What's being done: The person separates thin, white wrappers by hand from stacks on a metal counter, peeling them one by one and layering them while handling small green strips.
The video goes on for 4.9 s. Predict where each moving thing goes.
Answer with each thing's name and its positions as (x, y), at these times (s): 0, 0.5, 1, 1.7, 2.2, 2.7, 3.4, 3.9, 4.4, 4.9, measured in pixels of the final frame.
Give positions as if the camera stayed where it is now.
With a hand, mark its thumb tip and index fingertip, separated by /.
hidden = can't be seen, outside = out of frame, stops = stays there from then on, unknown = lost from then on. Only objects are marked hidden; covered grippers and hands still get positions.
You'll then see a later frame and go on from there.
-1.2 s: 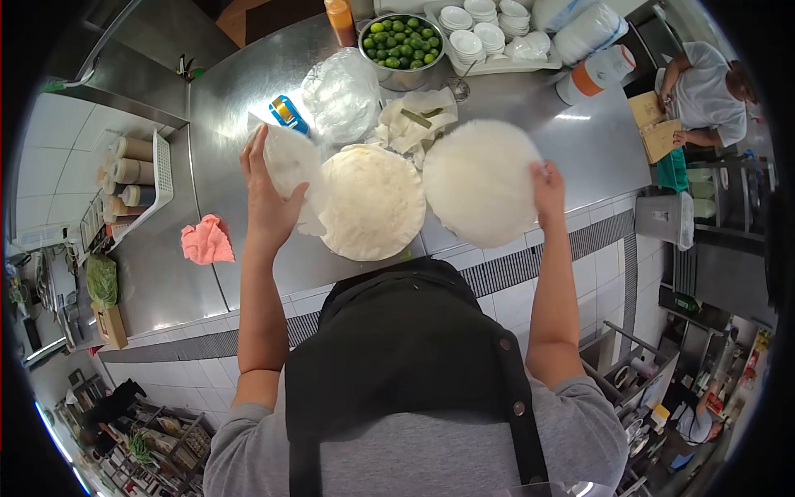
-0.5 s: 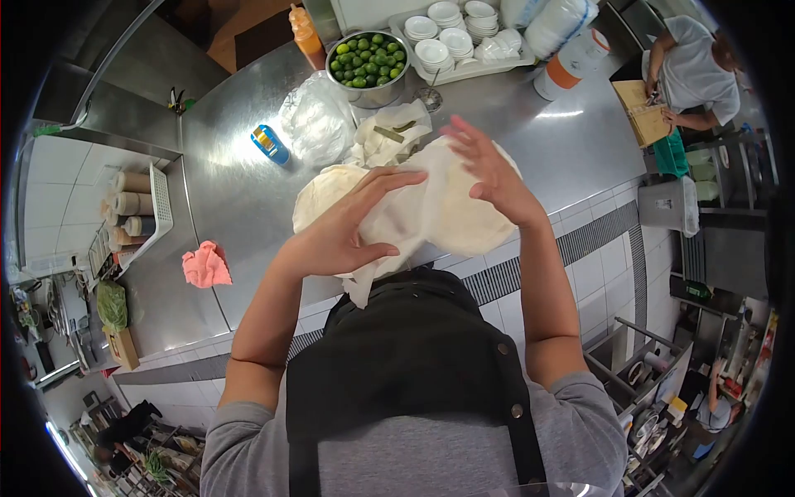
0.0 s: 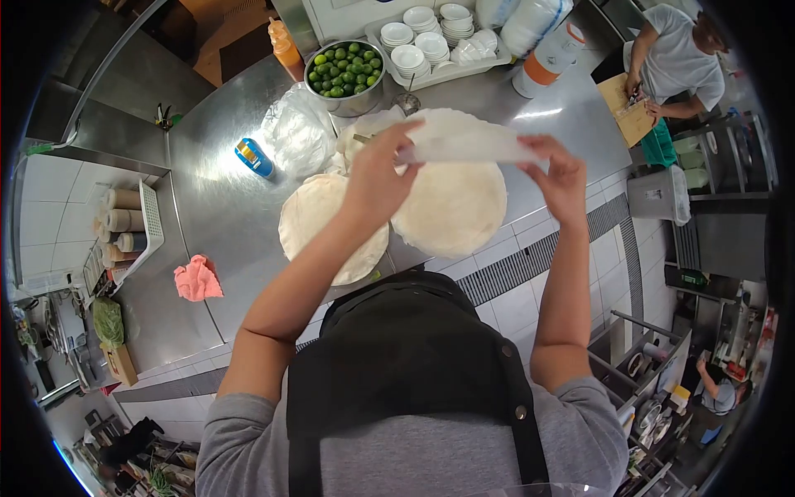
translucent round separator sheet: (457, 142) (446, 195) (437, 196) stops
thin round cream-white wrapper: (327, 226) (327, 226) (327, 226) (327, 226) (317, 238) (331, 237) (330, 235) (390, 206) (453, 143) (301, 245)
left hand: (420, 168)/(417, 127) (415, 249)/(424, 245) (414, 201)/(371, 182) (290, 234)/(273, 223) (282, 236)/(289, 228) (308, 241)/(310, 235) (280, 229)/(278, 235) (276, 236)/(271, 241) (284, 239)/(274, 241) (283, 241)/(290, 238)
right hand: (520, 164)/(524, 155) (506, 224)/(500, 227) (440, 186)/(460, 150) (383, 202)/(384, 183) (293, 222)/(301, 221) (314, 234)/(318, 227) (373, 223)/(382, 226) (433, 192)/(445, 201) (445, 116)/(452, 116) (296, 244)/(306, 243)

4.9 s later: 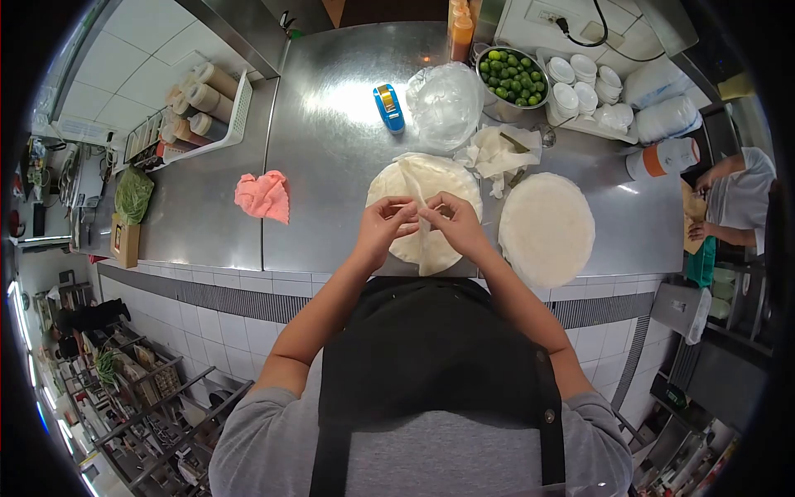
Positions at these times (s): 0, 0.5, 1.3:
thin round cream-white wrapper: (421, 215) (427, 216) (438, 216)
left hand: (410, 203)/(414, 203) (424, 205)/(428, 205) (439, 211)/(442, 214)
right hand: (421, 212)/(428, 215) (432, 225)/(437, 220) (444, 225)/(448, 220)

